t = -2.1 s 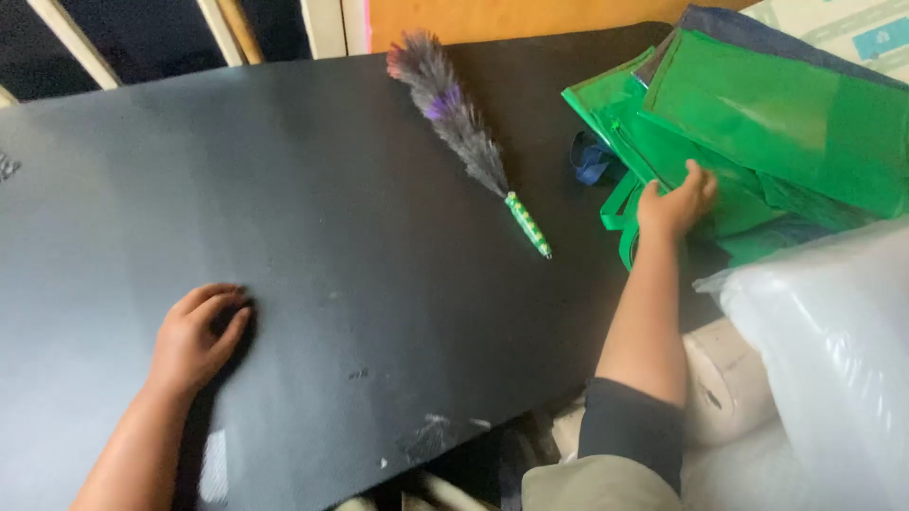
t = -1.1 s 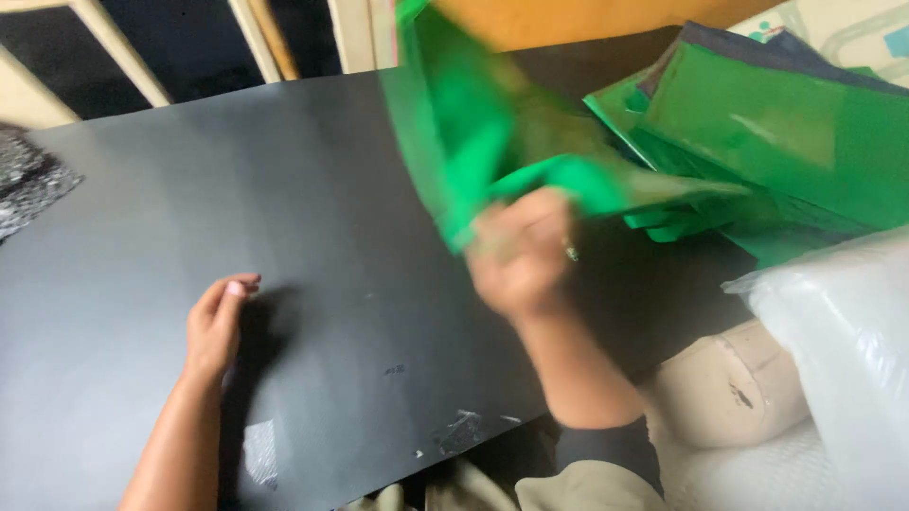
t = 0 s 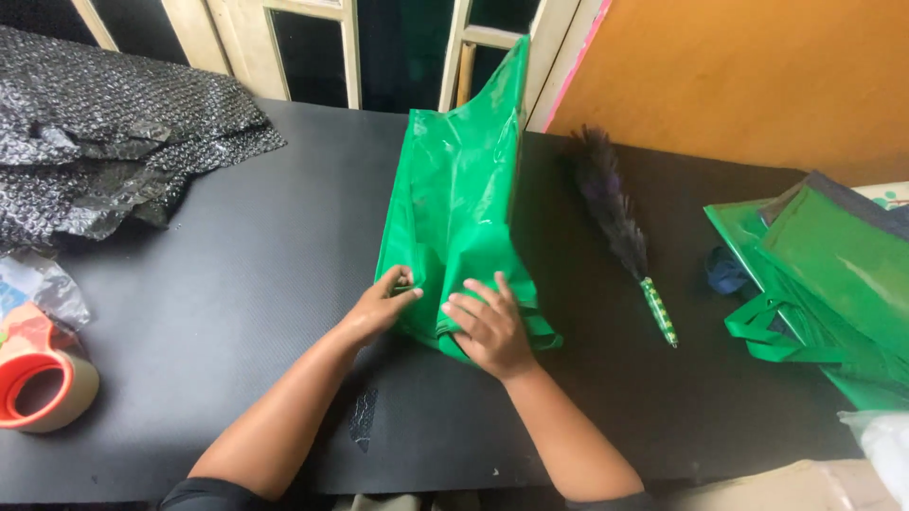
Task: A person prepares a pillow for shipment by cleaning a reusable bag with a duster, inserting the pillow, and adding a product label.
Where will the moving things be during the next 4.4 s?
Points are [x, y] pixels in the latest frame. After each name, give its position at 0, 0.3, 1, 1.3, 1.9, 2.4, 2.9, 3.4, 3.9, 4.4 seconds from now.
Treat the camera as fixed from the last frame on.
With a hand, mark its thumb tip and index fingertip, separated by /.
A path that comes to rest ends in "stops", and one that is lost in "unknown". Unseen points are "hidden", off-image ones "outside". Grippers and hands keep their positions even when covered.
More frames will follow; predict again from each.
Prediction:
green zippered tote bag: [454, 220] [438, 214] [548, 254] [437, 165] [393, 233] [377, 234] [384, 240] stops
feather duster with green handle: [621, 227] [621, 227] [621, 227] [621, 227] [621, 227] [621, 227] [613, 230] [419, 185] [366, 202] [348, 209]
left hand: [421, 291]/[413, 282] [351, 244]/[343, 233] [397, 292]/[401, 277] [244, 240]/[230, 205] [217, 285]/[144, 258] [353, 325]/[331, 269] [324, 320]/[299, 265] [148, 269]/[164, 246] [178, 257]/[180, 246] [178, 257]/[176, 248]
right hand: [455, 318]/[439, 309] [503, 294]/[579, 249] [593, 285]/[595, 281] [534, 326]/[530, 308] [541, 307]/[576, 262] [575, 300]/[589, 271] [634, 312]/[658, 311] [500, 279]/[500, 266] [435, 253]/[433, 245] [438, 256]/[433, 248]

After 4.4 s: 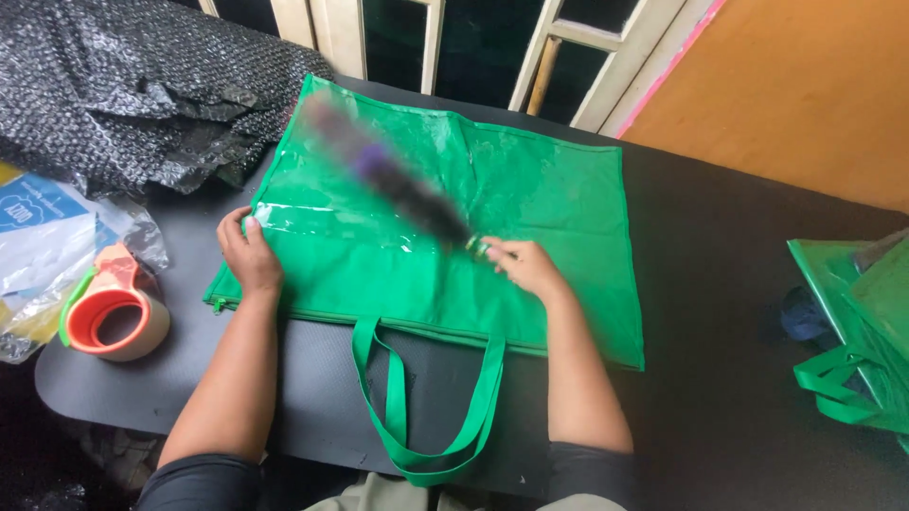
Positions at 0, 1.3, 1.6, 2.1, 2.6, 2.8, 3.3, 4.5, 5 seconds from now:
green zippered tote bag: [440, 234] [440, 234] [440, 234] [440, 234] [440, 234] [440, 234] [440, 234] [469, 225] [497, 123]
feather duster with green handle: [409, 194] [529, 235] [467, 290] [537, 284] [572, 254] [551, 285] [539, 293] [798, 285] [798, 285]
left hand: [248, 219]/[248, 210] [297, 234]/[288, 232] [291, 236]/[284, 232] [291, 236]/[285, 231] [291, 238]/[287, 233] [289, 238]/[287, 232] [290, 239]/[286, 233] [583, 186]/[584, 167] [438, 188]/[466, 169]
right hand: [491, 253]/[486, 244] [599, 298]/[599, 288] [573, 331]/[565, 319] [637, 347]/[630, 333] [644, 335]/[635, 318] [653, 335]/[639, 321] [646, 341]/[628, 331] [547, 323]/[617, 230] [616, 278]/[638, 268]

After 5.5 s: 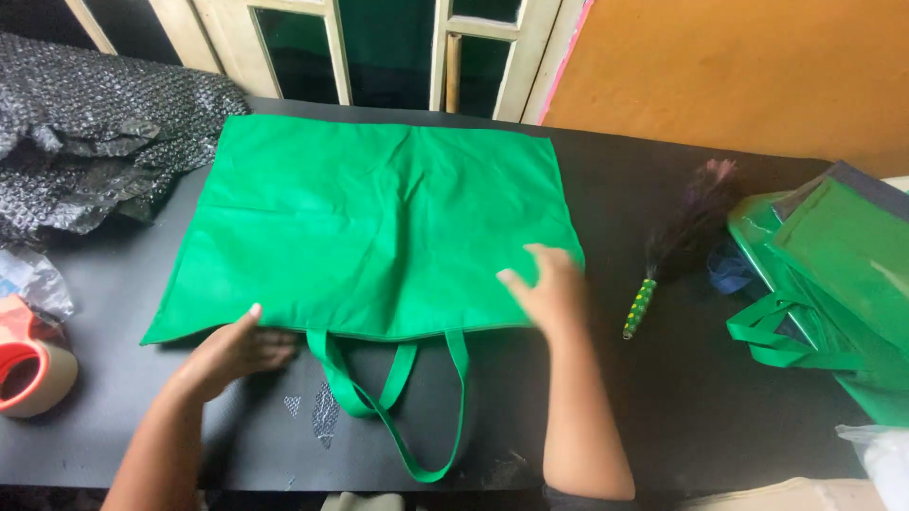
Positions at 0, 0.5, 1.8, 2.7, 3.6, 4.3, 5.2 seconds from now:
green zippered tote bag: [384, 231] [400, 244] stops
feather duster with green handle: [676, 244] [676, 244] [331, 236] [416, 201] [489, 223] [529, 219] [575, 218]
left hand: [265, 306]/[288, 335] [318, 311]/[306, 272] [219, 275]/[198, 255] [213, 278]/[208, 260] [225, 277]/[227, 268] [231, 273]/[238, 269] [235, 274]/[245, 271]
right hand: [506, 274]/[529, 250] [609, 269]/[622, 264] [437, 311]/[437, 278] [479, 276]/[483, 258] [582, 283]/[579, 274] [591, 284]/[588, 270] [637, 291]/[633, 282]

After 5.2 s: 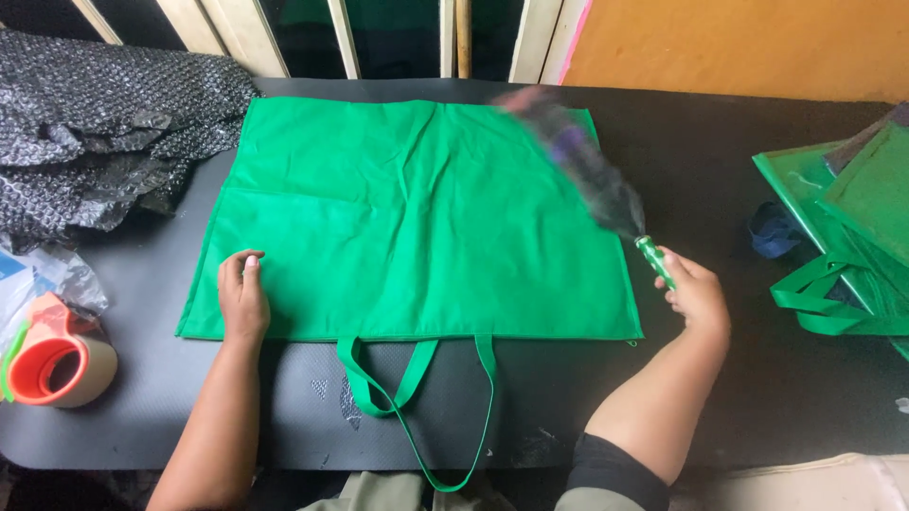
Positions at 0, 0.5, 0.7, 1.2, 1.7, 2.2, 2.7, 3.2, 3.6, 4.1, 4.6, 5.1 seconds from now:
green zippered tote bag: [415, 220] [415, 220] [415, 220] [405, 220] [448, 190] [426, 133] [445, 171] [585, 192] [694, 203] [680, 211] [677, 219] [485, 235]
feather duster with green handle: [596, 182] [635, 184] [812, 214] [782, 218] stops
left hand: [252, 258]/[262, 255] [253, 257]/[265, 254] [258, 259]/[267, 254] [414, 346]/[397, 270] [549, 171]/[540, 123] [363, 178]/[408, 173] [422, 239]/[419, 248] [447, 259]/[462, 269] [445, 249]/[460, 254] [466, 260]/[472, 256] [498, 297]/[506, 268] [300, 306]/[292, 314]
right hand: [666, 256]/[661, 247] [701, 259]/[690, 251] [745, 262]/[787, 264] [573, 255]/[593, 233] [509, 333]/[563, 200] [545, 232]/[572, 211] [558, 223]/[586, 214] [724, 253]/[758, 215] [748, 257]/[815, 290] outside outside outside

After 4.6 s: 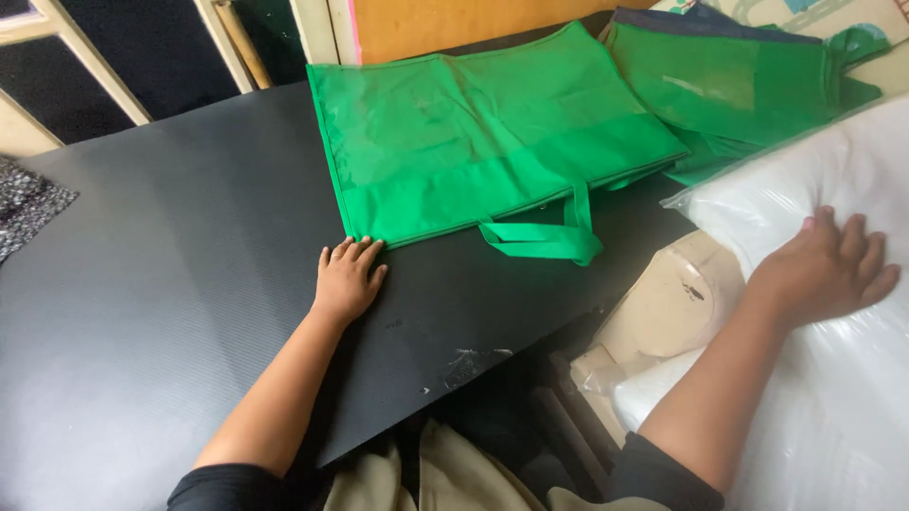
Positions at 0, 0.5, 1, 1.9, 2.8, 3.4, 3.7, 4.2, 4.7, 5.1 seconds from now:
green zippered tote bag: [490, 142] [342, 215] [192, 272] [316, 342] stops
feather duster with green handle: [544, 107] [544, 107] [544, 107] [544, 107] [406, 24] [257, 132] [185, 224] [172, 237] [281, 249] [272, 214]
white plastic-wrapped pillow: [824, 270] [762, 259] [433, 236] [230, 236] [252, 238] [233, 248] stops
left hand: [384, 268]/[380, 241] [189, 364]/[185, 378] [106, 409]/[108, 405] [49, 392]/[64, 360] [17, 421]/[50, 391] [32, 410]/[59, 388] [50, 399]/[60, 387] [4, 410]/[37, 378] [52, 391]/[63, 374] [63, 399]/[72, 388]
right hand: [813, 224]/[823, 211] [776, 240]/[774, 241] [357, 270]/[358, 246] [435, 274]/[435, 176] [452, 118]/[453, 72] [355, 183]/[347, 155] [351, 203]/[337, 188] [333, 210]/[322, 196] [425, 195]/[413, 183] [434, 191]/[419, 181]

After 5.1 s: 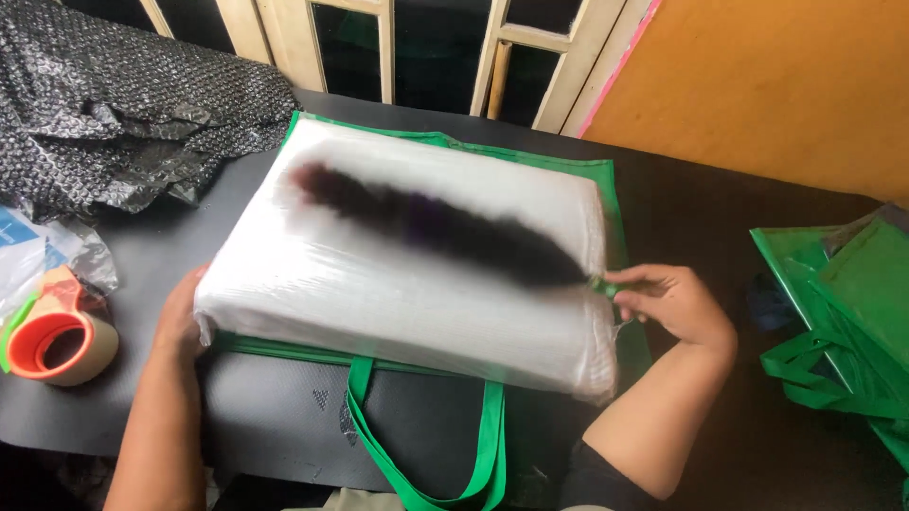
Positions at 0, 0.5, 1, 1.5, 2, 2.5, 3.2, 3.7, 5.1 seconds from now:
feather duster with green handle: [462, 237] [439, 254] [498, 263] [530, 222] [562, 210] [658, 230] [654, 209] [654, 209] [381, 160]
white plastic-wrapped pillow: [416, 253] [416, 253] [416, 253] [416, 253] [416, 253] [423, 249] [404, 278] [441, 195] [433, 186]
left hand: [230, 283]/[238, 278] [223, 287]/[225, 262] [221, 282]/[227, 267] [222, 285]/[224, 274] [208, 275]/[209, 266] [208, 280]/[209, 265] [38, 288]/[86, 200] [250, 230]/[247, 203] [250, 233]/[247, 235]
right hand: [615, 298]/[605, 280] [605, 298]/[594, 281] [659, 328]/[651, 309] [671, 317]/[661, 299] [664, 302]/[656, 286] [689, 303]/[691, 300] [674, 252]/[625, 249] [630, 283]/[634, 276] [477, 274]/[476, 237]

